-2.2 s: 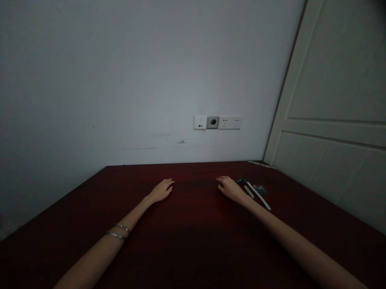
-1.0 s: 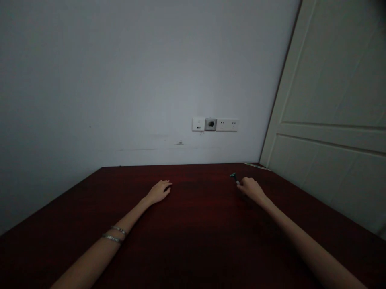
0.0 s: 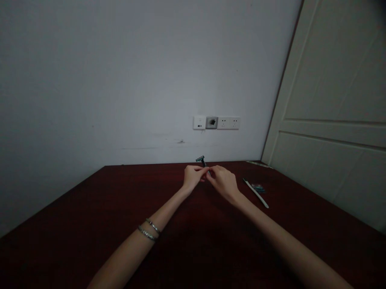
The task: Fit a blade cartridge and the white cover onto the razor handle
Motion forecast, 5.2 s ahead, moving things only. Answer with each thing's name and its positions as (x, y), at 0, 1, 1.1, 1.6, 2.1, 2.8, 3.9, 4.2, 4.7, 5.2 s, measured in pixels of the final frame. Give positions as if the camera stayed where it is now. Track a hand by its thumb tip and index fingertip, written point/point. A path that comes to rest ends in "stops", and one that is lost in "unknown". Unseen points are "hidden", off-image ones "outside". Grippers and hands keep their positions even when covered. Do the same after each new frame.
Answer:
grey and black razor handle: (204, 168) (184, 193) stops
white long-handled brush: (256, 193) (256, 193) (254, 189) (252, 190) (219, 187) (197, 194) stops
teal and black razor blade head: (200, 159) (185, 182) stops
left hand: (209, 168)/(208, 171) (185, 189)/(183, 190) (186, 190)/(183, 190) (187, 190)/(185, 190) (187, 190)/(185, 190) (188, 189)/(184, 190) (186, 181)/(182, 185) (203, 180)/(202, 181) (255, 191)/(247, 183) (262, 193)/(253, 184)
right hand: (207, 174)/(209, 173) (254, 189)/(259, 192) (254, 190)/(260, 194) (253, 194)/(259, 199) (220, 192)/(225, 198) (197, 199)/(201, 202) (200, 191)/(209, 199) (242, 175)/(243, 180) (270, 176)/(267, 177) (270, 177)/(267, 178)

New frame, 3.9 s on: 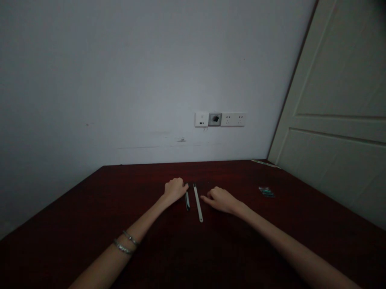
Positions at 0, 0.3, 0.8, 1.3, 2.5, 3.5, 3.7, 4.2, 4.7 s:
clear case with teal blade cartridge: (267, 192) (267, 192) (267, 192) (267, 191) (227, 187) (205, 191) stops
left hand: (187, 184)/(182, 188) (206, 183)/(204, 185) (263, 196)/(254, 186) (271, 197)/(259, 187) (225, 196)/(220, 182) (186, 189)/(184, 182) (177, 180)/(175, 179) (170, 178)/(169, 178) (162, 176)/(162, 176)
right hand: (203, 196)/(212, 204) (248, 178)/(249, 183) (280, 179)/(276, 180) (280, 180)/(276, 181) (238, 203)/(228, 180) (208, 199)/(206, 189) (208, 201)/(205, 191) (207, 201)/(205, 191) (222, 183)/(218, 180)

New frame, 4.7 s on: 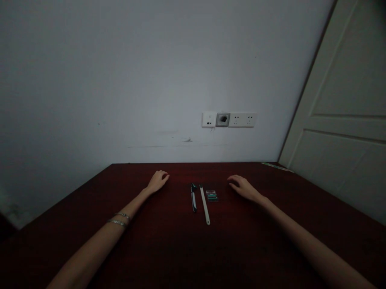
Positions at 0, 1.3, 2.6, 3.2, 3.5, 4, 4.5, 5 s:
grey and black razor handle: (194, 199) (194, 199) (194, 199) (196, 185) (202, 187) (207, 190) (211, 190) (208, 199)
teal and black razor blade head: (194, 186) (194, 186) (194, 186) (199, 169) (205, 171) (213, 174) (212, 171) (205, 178)
left hand: (169, 175)/(169, 176) (164, 179)/(165, 177) (196, 199)/(191, 201) (198, 185)/(193, 191) (204, 188)/(199, 193) (208, 193)/(205, 196) (200, 175)/(196, 182) (194, 164)/(204, 171)
right hand: (230, 185)/(226, 181) (240, 187)/(235, 182) (240, 187)/(235, 183) (235, 182)/(229, 175) (213, 182)/(209, 179) (209, 185)/(204, 184) (211, 182)/(209, 184) (205, 189)/(207, 194)

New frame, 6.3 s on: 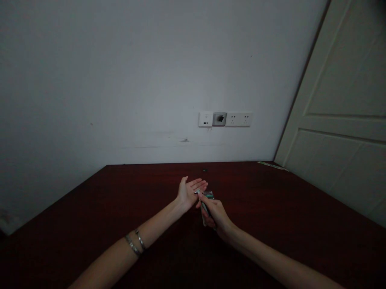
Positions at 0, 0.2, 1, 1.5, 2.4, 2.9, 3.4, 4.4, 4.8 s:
grey and black razor handle: (204, 207) (204, 207) (204, 177) (196, 177) (189, 172) (192, 176) (195, 177) stops
white long-handled brush: (203, 218) (203, 218) (203, 218) (203, 218) (202, 197) (215, 165) (217, 168) (214, 169) (211, 171)
left hand: (189, 177)/(200, 179) (185, 177)/(194, 177) (195, 184)/(195, 176) (200, 181)/(201, 179) (194, 176)/(195, 176) (194, 181)/(196, 176) stops
right hand: (200, 193)/(198, 206) (200, 195)/(196, 206) (202, 175)/(202, 172) (201, 176)/(201, 171) (206, 200)/(202, 193) (228, 174)/(215, 165) (229, 175)/(218, 169) (228, 176)/(217, 171) (225, 176)/(215, 172)

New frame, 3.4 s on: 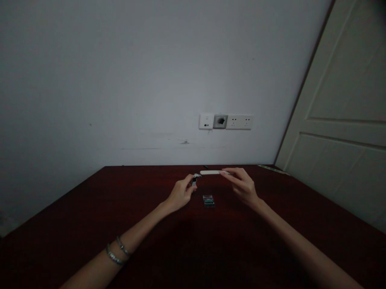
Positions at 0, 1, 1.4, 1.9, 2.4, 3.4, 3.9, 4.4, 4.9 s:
grey and black razor handle: (195, 181) (195, 182) (196, 183) (196, 179) (193, 177) (196, 189) (195, 187) (196, 187) (196, 184)
left hand: (196, 187)/(197, 185) (197, 186)/(198, 184) (197, 185)/(199, 181) (196, 184)/(199, 179) (195, 183)/(196, 180) (202, 192)/(201, 189) (200, 190)/(199, 186) (200, 190)/(199, 186) (201, 187)/(201, 182)
right hand: (230, 179)/(219, 173) (229, 181)/(218, 175) (226, 180)/(216, 176) (233, 176)/(222, 173) (233, 177)/(222, 171) (230, 180)/(218, 171) (229, 182)/(217, 172) (226, 182)/(216, 172) (221, 179)/(218, 171)

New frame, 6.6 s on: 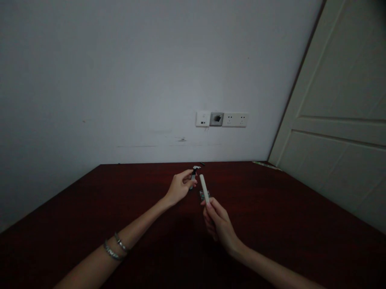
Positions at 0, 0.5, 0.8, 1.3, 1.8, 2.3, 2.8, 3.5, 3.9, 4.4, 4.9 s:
grey and black razor handle: (194, 177) (194, 177) (194, 177) (195, 178) (194, 178) (197, 182) (195, 182) (196, 184) (196, 182) (194, 182) (190, 177)
white long-handled brush: (207, 199) (210, 191) (207, 191) (205, 188) (205, 192) (207, 188) (205, 193) (202, 191) (204, 188) (200, 192) (200, 191)
right hand: (207, 199)/(204, 203) (207, 196)/(204, 201) (206, 195)/(202, 200) (204, 193)/(201, 199) (204, 193)/(201, 198) (205, 193)/(203, 200) (203, 195)/(201, 201) (201, 198)/(197, 202) (202, 196)/(199, 201) (200, 197)/(196, 201) (199, 194)/(196, 197)

